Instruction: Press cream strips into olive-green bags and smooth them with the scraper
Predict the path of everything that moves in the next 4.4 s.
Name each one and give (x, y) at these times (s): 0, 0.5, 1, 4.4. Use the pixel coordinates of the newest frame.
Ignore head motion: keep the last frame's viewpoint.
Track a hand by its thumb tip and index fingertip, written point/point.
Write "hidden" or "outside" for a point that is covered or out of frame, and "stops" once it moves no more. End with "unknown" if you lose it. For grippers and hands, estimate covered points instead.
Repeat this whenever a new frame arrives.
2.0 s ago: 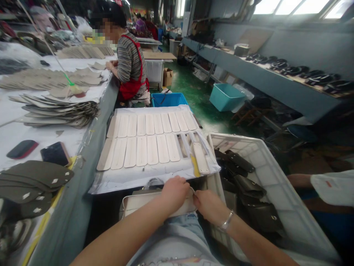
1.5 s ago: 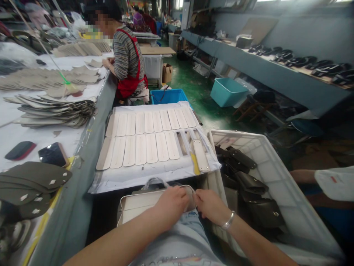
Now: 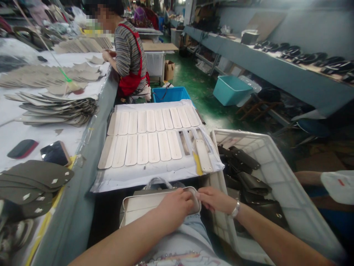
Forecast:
left hand: (188, 208)/(189, 208) (190, 208)/(192, 207) (114, 200)/(118, 196) (119, 208)/(132, 198)
right hand: (196, 195)/(204, 203) (193, 196)/(201, 201) (189, 201)/(200, 204) (127, 200)/(129, 202)

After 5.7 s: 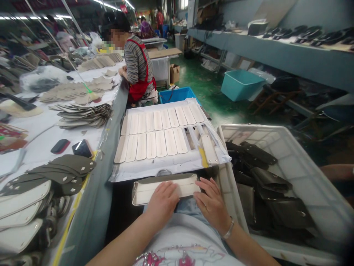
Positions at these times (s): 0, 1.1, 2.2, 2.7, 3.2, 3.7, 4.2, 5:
olive-green bag with cream strip: (166, 190) (162, 190) (159, 185) (161, 187) stops
left hand: (176, 199)/(178, 201) (169, 196)/(171, 187) (152, 193)/(152, 193) (160, 203)/(163, 198) (160, 203)/(163, 197) (163, 204)/(165, 192) (162, 197)/(164, 198) (161, 193)/(162, 196)

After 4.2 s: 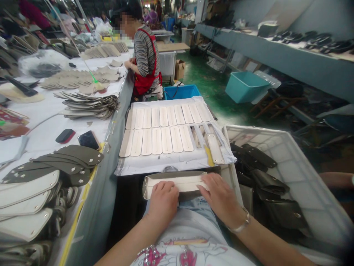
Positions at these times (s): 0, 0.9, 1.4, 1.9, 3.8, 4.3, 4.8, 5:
olive-green bag with cream strip: (177, 185) (176, 183) (174, 182) (172, 182) hidden hidden (186, 182) (186, 182)
yellow plastic scraper: (209, 156) (209, 156) (209, 156) (209, 156) (209, 156) (215, 151) (212, 148) (212, 160)
left hand: (176, 194)/(177, 195) (175, 190)/(176, 193) (156, 191)/(154, 196) (153, 190)/(153, 194) unknown
right hand: (197, 189)/(197, 186) (185, 188)/(182, 199) (175, 189)/(172, 199) (164, 190)/(161, 201) (216, 163)/(213, 160) (211, 155)/(212, 154) (230, 156)/(226, 149) (239, 174)/(232, 167)

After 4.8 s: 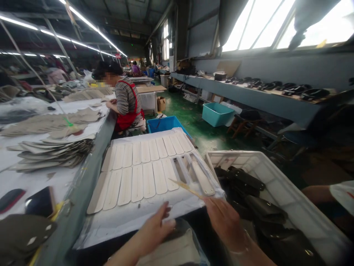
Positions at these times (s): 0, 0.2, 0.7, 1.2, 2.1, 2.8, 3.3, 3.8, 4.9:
olive-green bag with cream strip: (171, 250) (171, 250) (171, 250) (157, 259) outside outside (155, 265) outside (151, 260)
yellow plastic scraper: (191, 191) (192, 209) (200, 221) (207, 224) (209, 239) (222, 244) outside outside outside
left hand: (174, 220)/(169, 202) (178, 196)/(178, 194) (194, 207)/(189, 211) (183, 208)/(191, 217) (188, 233)/(192, 242) (192, 232)/(193, 237) outside/(188, 228) outside/(195, 227) outside/(187, 230)
right hand: (207, 206)/(201, 198) (218, 237)/(209, 229) (199, 199)/(200, 209) (183, 214)/(189, 218) (184, 227)/(193, 233) (213, 226)/(219, 252) outside (201, 257)/(201, 262) (200, 264)/outside

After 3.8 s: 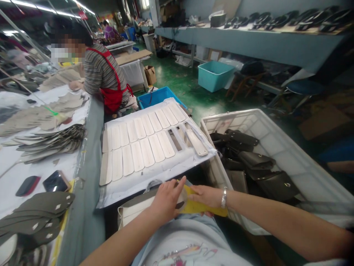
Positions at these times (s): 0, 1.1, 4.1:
yellow plastic scraper: (200, 205) (200, 214) (186, 161)
left hand: (177, 210)/(184, 178) (182, 219)/(178, 181) (183, 207)/(179, 183)
right hand: (188, 196)/(190, 199) (188, 201)/(191, 205) (176, 164)/(177, 161)

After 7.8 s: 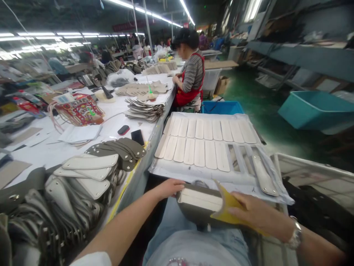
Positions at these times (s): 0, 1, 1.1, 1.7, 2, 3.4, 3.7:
olive-green bag with cream strip: (210, 205) (215, 213) (215, 210) (223, 203) (222, 204) (215, 205) hidden
yellow plastic scraper: (232, 211) (180, 229) (180, 227) (188, 221) (191, 218) (289, 217) hidden
left hand: (185, 187)/(188, 185) (169, 185)/(185, 184) (172, 185)/(185, 184) (181, 182)/(189, 183) (183, 181)/(188, 185) (188, 198)/(183, 183) unknown
right hand: (227, 206)/(226, 206) (180, 218)/(180, 225) (180, 217)/(180, 225) unknown

